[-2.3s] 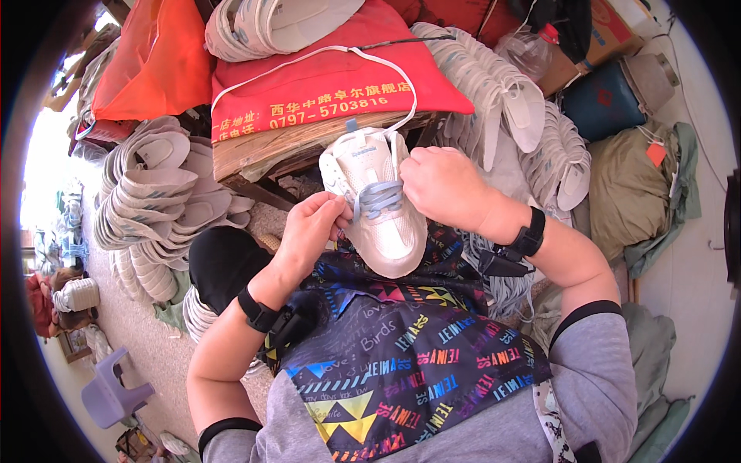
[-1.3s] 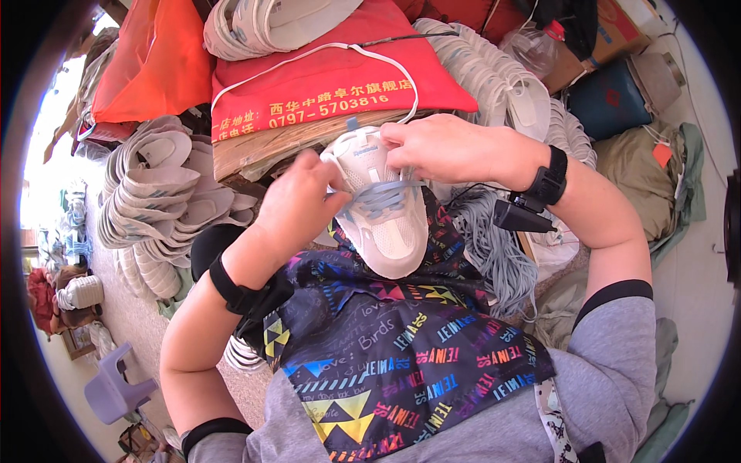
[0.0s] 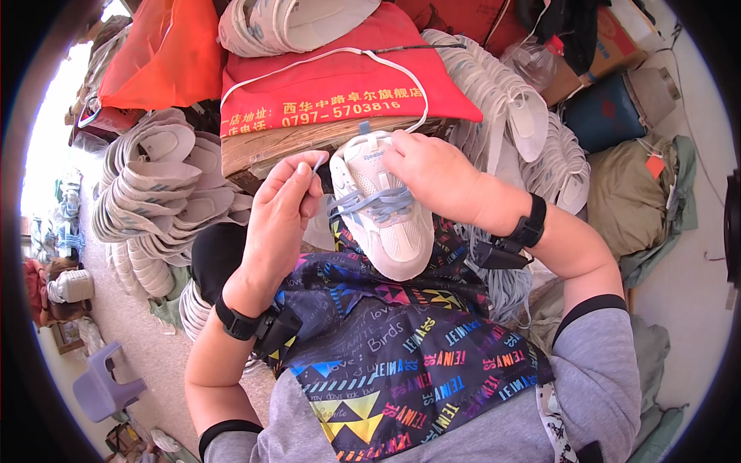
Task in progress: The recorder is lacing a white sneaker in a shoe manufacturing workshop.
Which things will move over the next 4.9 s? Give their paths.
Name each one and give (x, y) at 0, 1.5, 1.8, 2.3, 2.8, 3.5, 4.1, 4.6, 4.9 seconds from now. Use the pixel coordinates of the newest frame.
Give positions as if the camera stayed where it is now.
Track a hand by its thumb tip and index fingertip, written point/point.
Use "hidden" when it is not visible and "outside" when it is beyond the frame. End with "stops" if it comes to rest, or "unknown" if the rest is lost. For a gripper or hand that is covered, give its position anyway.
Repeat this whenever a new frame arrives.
light blue shoelace: (373, 204) (367, 206) (384, 205) (386, 200) (384, 202) (383, 191) stops
left hand: (305, 162)/(325, 155) (349, 202)/(343, 200) (359, 185)/(354, 175) (362, 189)/(360, 182) (370, 183)/(364, 176) (218, 155)/(210, 143) (361, 213)/(361, 198) (357, 185)/(353, 177) (263, 175)/(259, 174)
right hand: (401, 173)/(397, 165) (369, 173)/(361, 158) (337, 139)/(335, 125) (404, 185)/(408, 178) (390, 190)/(400, 184) (543, 109)/(548, 112) (407, 175)/(410, 163) (409, 201)/(407, 187) (419, 192)/(419, 183)

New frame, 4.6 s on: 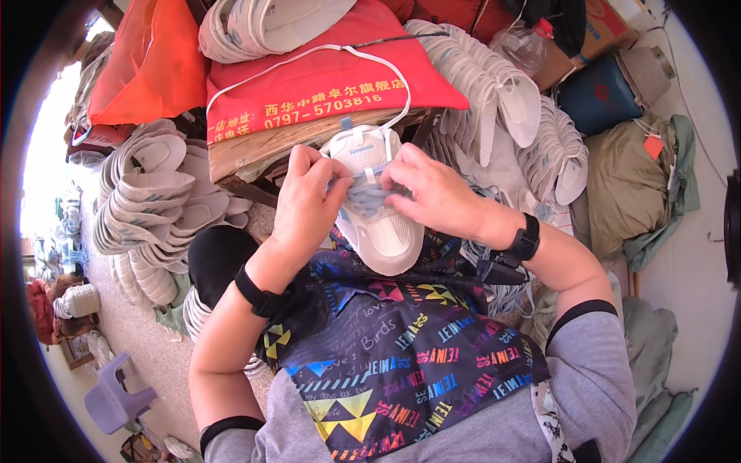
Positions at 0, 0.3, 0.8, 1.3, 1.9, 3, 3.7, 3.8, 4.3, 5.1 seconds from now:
left hand: (343, 183)/(337, 175) (249, 181)/(246, 180) (304, 194)/(296, 175) (333, 193)/(330, 198) (187, 187)/(193, 192) (316, 179)/(323, 179) (337, 187)/(337, 199) (339, 193)/(335, 192) (333, 206)/(329, 195) (357, 180)/(362, 188)
right hand: (396, 195)/(393, 182) (405, 186)/(405, 177) (388, 177)/(388, 163) (379, 177)/(384, 170) (421, 150)/(420, 154) (402, 165)/(403, 169) (408, 173)/(409, 168) (409, 167)/(408, 163) (409, 183)/(397, 164) (369, 155)/(374, 152)

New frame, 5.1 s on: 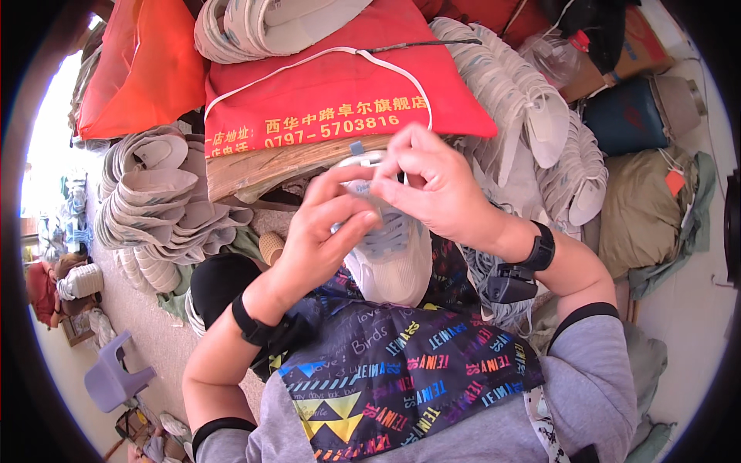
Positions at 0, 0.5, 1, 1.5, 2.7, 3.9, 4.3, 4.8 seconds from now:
white sneaker upper: (388, 234) (366, 258) (400, 215) (394, 217) (391, 226) (383, 228) (385, 229) (384, 240)
light blue shoelace: (386, 231) (360, 245) (395, 209) (393, 212) (383, 215) (382, 219) (385, 218) (379, 224)
left hand: (365, 213)/(370, 220) (268, 152)/(296, 154) (361, 228)/(356, 222) (357, 222)/(351, 217) (311, 192)/(314, 176) (344, 216)/(349, 222) (344, 209)/(339, 203) (353, 201)/(348, 197)
right hand: (380, 190)/(386, 186) (346, 179)/(335, 174) (503, 86)/(496, 90) (559, 80)/(551, 83) (422, 186)/(420, 188) (423, 189)/(422, 177) (400, 185)/(408, 181) (354, 153)/(360, 149)

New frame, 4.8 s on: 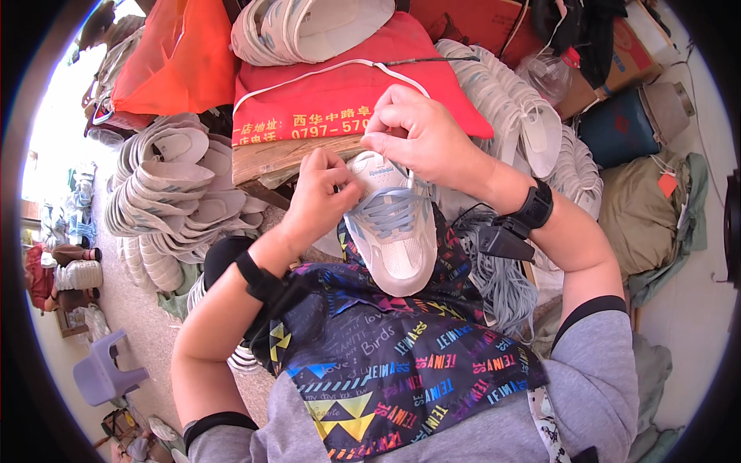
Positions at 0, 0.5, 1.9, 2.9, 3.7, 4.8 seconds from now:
left hand: (362, 193)/(358, 190) (309, 88)/(331, 91) (337, 196)/(336, 193) (349, 193)/(344, 190) (378, 186)/(372, 181) (319, 233)/(316, 247)
right hand: (368, 142)/(373, 139) (337, 119)/(326, 121) (418, 174)/(426, 176) (425, 185)/(427, 179) (420, 179)/(418, 171) (492, 193)/(488, 194)

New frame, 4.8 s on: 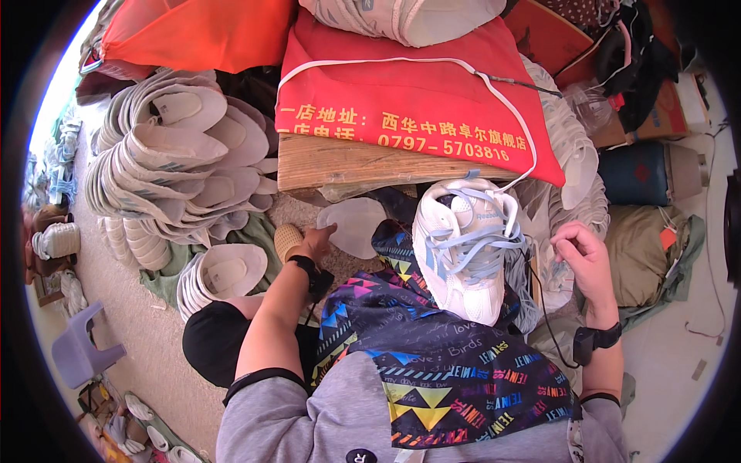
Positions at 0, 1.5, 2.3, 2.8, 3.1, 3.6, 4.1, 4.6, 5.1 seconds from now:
white sneaker upper: (352, 226) (460, 178) (461, 246) (469, 251) (459, 248) (446, 235) (458, 242) (472, 249) (468, 242)
light blue shoelace: hidden hidden hidden hidden hidden hidden (498, 252) (510, 256) (534, 275)
left hand: (334, 223)/(327, 236) (444, 290)/(451, 294) (457, 228)/(418, 148) (468, 230)/(434, 160) (458, 225)/(432, 171) (429, 204)/(404, 159) unknown
right hand: (559, 243)/(556, 243) (519, 179)/(525, 163) (542, 158)/(540, 150) (496, 190)/(495, 143) (489, 189)/(483, 158) (492, 227)/(481, 230) (496, 254)/(499, 251) (509, 250)/(507, 252) (569, 273)/(567, 268)

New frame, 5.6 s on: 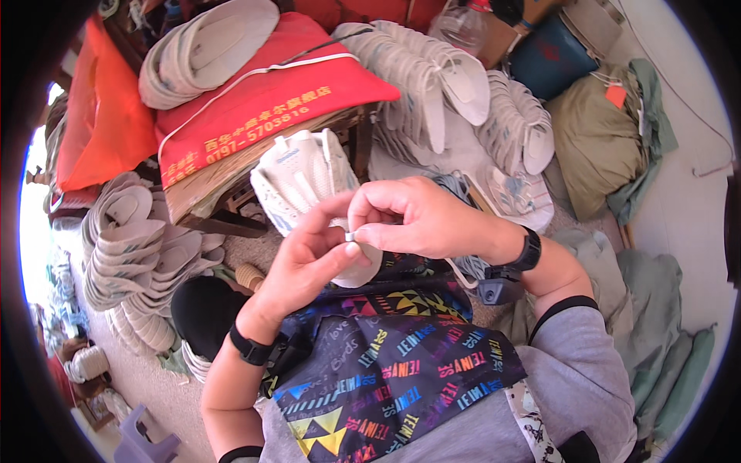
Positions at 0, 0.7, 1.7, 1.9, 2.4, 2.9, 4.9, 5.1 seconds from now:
white sneaker upper: (308, 191) (308, 191) (327, 206) (326, 206) (332, 202) (335, 200) (342, 203) (342, 203)
light blue shoelace: (350, 236) (342, 199) (337, 203) (344, 199) (346, 197) (349, 192) (331, 214) (337, 207)
left hand: (354, 241)/(356, 202) (303, 236)/(327, 245) (306, 237)/(301, 208) (308, 237)/(303, 209) (304, 227)/(303, 209) (310, 219)/(304, 200) (121, 424)/(123, 423) (128, 298)/(126, 278)
right hand: (366, 238)/(363, 233) (360, 179)/(360, 172) (336, 199)/(340, 192) (336, 203)/(341, 196) (335, 201)/(338, 190) (338, 202)/(343, 187) (606, 150)/(604, 155) (483, 140)/(478, 136)

